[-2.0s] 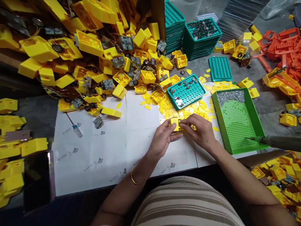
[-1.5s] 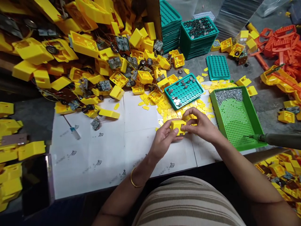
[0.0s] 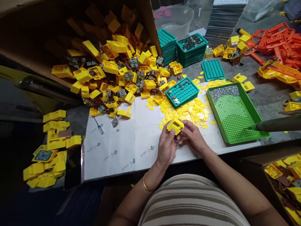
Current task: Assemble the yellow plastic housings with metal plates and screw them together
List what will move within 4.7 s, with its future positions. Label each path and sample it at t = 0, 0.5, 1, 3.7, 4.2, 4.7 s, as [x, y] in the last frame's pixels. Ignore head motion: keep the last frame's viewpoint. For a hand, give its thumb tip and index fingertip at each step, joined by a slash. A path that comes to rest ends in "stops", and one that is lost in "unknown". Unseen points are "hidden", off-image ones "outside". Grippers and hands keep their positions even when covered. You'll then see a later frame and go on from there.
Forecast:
yellow plastic housing: [175, 126] [173, 134] [181, 137] [214, 141] stops
electric screwdriver: [279, 124] [279, 124] [279, 124] hidden hidden outside
small yellow battery cover: hidden hidden [204, 122] [216, 141] stops
left hand: [175, 128]/[175, 122] [174, 136]/[172, 131] [184, 140]/[179, 129] [217, 138]/[216, 137] [219, 138]/[217, 137] [220, 138]/[219, 137]
right hand: [179, 129]/[179, 125] [179, 136]/[178, 134] [203, 123]/[204, 125] unknown

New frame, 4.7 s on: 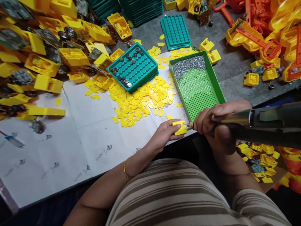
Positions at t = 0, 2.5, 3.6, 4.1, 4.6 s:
yellow plastic housing: [46, 111] [79, 131] [139, 137] [139, 135] [146, 134]
electric screwdriver: [256, 124] hidden [233, 108] stops
small grey circuit plate: [38, 126] [110, 130] [151, 133] [153, 125] [153, 122]
small round speaker: hidden [113, 149] [161, 127] stops
left hand: [183, 125]/[183, 122] [61, 135]/[80, 129] [130, 132]/[144, 129] [132, 130]/[138, 126] [137, 131]/[148, 128]
right hand: [212, 130]/[202, 111] [143, 134]/[136, 125] [164, 129]/[160, 125] [165, 131]/[161, 128] [165, 128]/[163, 126]

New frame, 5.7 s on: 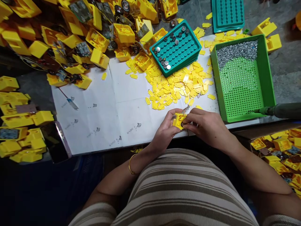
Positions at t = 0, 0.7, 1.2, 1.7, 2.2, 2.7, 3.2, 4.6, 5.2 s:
small grey circuit plate: [186, 110] [185, 111] [193, 113] [180, 126] hidden hidden hidden [180, 126] [183, 132]
left hand: [182, 131]/[181, 113] [187, 129]/[179, 117] [185, 122]/[182, 119] [177, 122]/[179, 114] [179, 130]/[180, 117] [179, 131]/[180, 118] [179, 126]/[180, 117] [183, 134]/[182, 118] [181, 131]/[178, 116]
right hand: [185, 125]/[185, 124] [192, 114]/[191, 99] [186, 119]/[191, 110] [186, 127]/[179, 124] [187, 136]/[178, 133] [187, 141]/[176, 135] [185, 139]/[178, 137] [185, 129]/[182, 123] [191, 137]/[185, 136]

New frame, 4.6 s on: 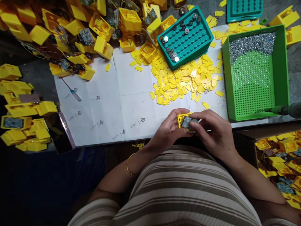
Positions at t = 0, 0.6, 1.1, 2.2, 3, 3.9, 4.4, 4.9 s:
yellow plastic housing: [185, 122] [183, 120] [182, 122] [181, 120] [183, 125] [183, 125] [182, 124] [201, 116]
small grey circuit plate: [187, 122] [190, 129] [187, 130] [188, 126] [185, 127] [182, 126] [181, 126] [202, 116]
left hand: [190, 130]/[189, 113] [187, 128]/[185, 112] [182, 125]/[185, 114] [184, 124]/[184, 113] [185, 130]/[187, 116] [188, 128]/[190, 118] [187, 127]/[187, 116] [205, 116]/[204, 109]
right hand: [192, 125]/[189, 119] [198, 134]/[192, 133] [192, 134]/[188, 130] [192, 135]/[190, 129] [194, 130]/[184, 123] [192, 129]/[185, 128] [192, 128]/[184, 126] unknown

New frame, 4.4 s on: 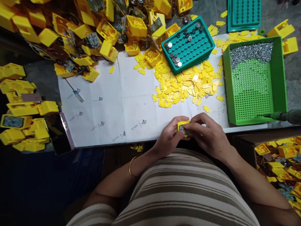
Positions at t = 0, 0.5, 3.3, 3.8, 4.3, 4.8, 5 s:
yellow plastic housing: [184, 127] [202, 120] [221, 113] [210, 110] [193, 117] [179, 115] [179, 115]
electric screwdriver: [289, 117] hidden hidden outside outside stops
small grey circuit plate: [182, 129] [203, 120] [221, 114] [211, 113] hidden hidden hidden
left hand: [188, 130]/[188, 119] [206, 119]/[205, 113] [230, 117]/[227, 115] [207, 100]/[216, 103] [195, 121]/[195, 107] [183, 122]/[183, 108] [183, 122]/[183, 108]

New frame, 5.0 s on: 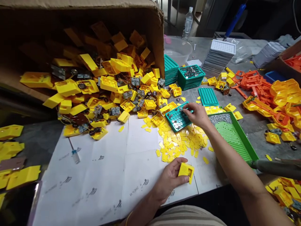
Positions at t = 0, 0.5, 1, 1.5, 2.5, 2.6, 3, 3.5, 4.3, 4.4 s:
yellow plastic housing: [186, 172] [184, 170] [183, 169] [175, 157] [177, 161] [177, 160] [174, 156] stops
left hand: [192, 180]/[187, 163] [190, 177]/[185, 159] [189, 174]/[183, 159] [178, 157]/[177, 148] [180, 162]/[178, 151] [179, 160]/[177, 150] [175, 156]/[175, 147] [176, 155]/[176, 146] [177, 160]/[178, 151] [175, 158]/[176, 148]
right hand: [183, 110]/[181, 111] [185, 113]/[184, 112] [182, 118]/[181, 118] [181, 156]/[178, 155] [180, 154]/[180, 152] [181, 140]/[180, 139] [181, 127]/[179, 128] [181, 154]/[178, 152] [179, 157]/[176, 152] [181, 154]/[177, 150]

